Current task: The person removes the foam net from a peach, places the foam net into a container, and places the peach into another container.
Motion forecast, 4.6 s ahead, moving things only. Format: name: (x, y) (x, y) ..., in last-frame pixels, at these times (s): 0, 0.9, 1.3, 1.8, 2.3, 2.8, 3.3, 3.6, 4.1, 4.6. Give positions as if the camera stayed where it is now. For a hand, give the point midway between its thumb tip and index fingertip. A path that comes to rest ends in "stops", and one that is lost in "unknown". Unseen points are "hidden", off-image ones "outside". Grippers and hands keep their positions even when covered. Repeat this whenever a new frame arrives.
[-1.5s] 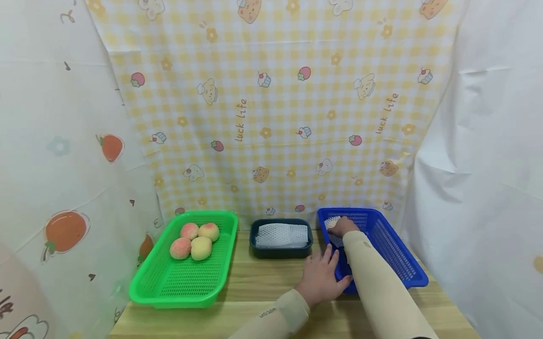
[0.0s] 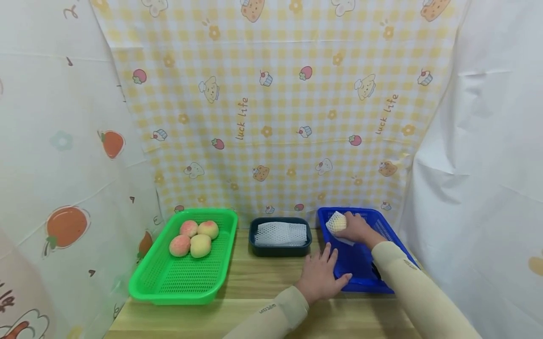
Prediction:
yellow peach: (338, 224) (334, 224) (332, 230) (320, 240) (293, 251) (283, 255) (278, 280) (276, 285) (279, 282) (282, 282)
white foam net: (336, 223) (331, 223) (329, 230) (318, 240) (290, 251) (281, 255) (276, 280) (275, 285) (278, 282) (280, 282)
left hand: (343, 263) (342, 264) (342, 261) (297, 258) (265, 247) (258, 248) (258, 252) (257, 254) stops
right hand: (338, 225) (331, 226) (329, 232) (318, 243) (290, 253) (280, 259) (277, 281) (276, 286) (277, 283) (281, 276)

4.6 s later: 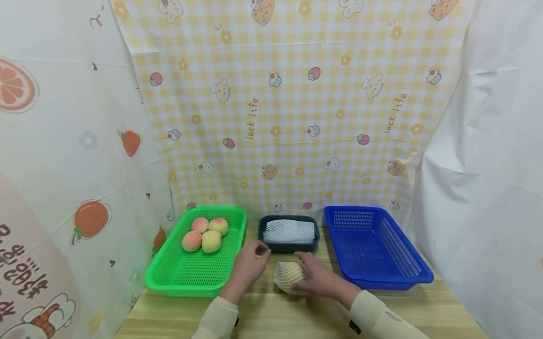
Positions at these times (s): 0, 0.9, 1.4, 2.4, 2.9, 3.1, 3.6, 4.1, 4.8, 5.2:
yellow peach: (290, 277) (292, 277) (289, 276) (294, 254) (293, 257) (293, 257) (291, 257) (286, 255) (283, 255) (279, 254)
white foam net: (288, 277) (291, 277) (288, 276) (293, 254) stops
left hand: (266, 253) (266, 255) (265, 255) (273, 254) (277, 257) (280, 260) (281, 260) (281, 257) stops
right hand: (290, 271) (295, 272) (287, 275) (289, 254) (288, 257) (287, 258) stops

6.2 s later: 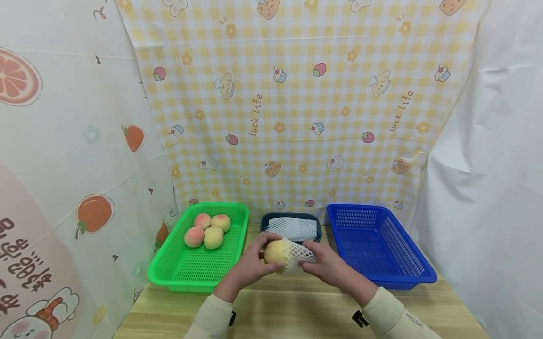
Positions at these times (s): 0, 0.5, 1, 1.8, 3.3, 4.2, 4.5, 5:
yellow peach: (277, 254) (277, 255) (273, 255) (267, 254) (265, 253) (263, 252) stops
white foam net: (297, 254) (297, 255) (298, 250) (288, 208) (286, 225) (284, 227) (287, 224) (291, 222)
left hand: (280, 253) (280, 254) (275, 253) (269, 252) (267, 250) (264, 249) stops
right hand: (297, 263) (296, 262) (302, 251) (295, 210) (288, 228) (287, 231) (289, 227) (291, 223)

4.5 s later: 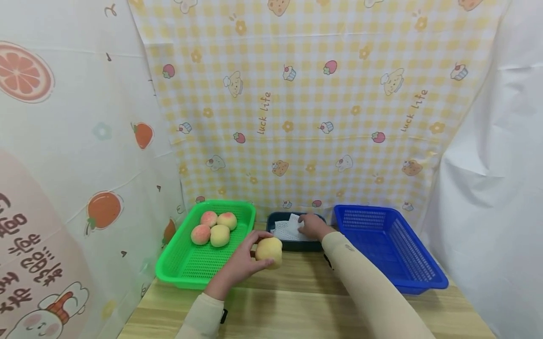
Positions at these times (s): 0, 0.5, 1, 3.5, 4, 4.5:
yellow peach: (269, 251) (266, 251) (251, 243) hidden hidden (197, 253)
white foam net: (294, 224) (298, 222) (306, 223) stops
left hand: (270, 249) (269, 249) (253, 244) unknown
right hand: (296, 227) (298, 223) (288, 251) (291, 278) stops

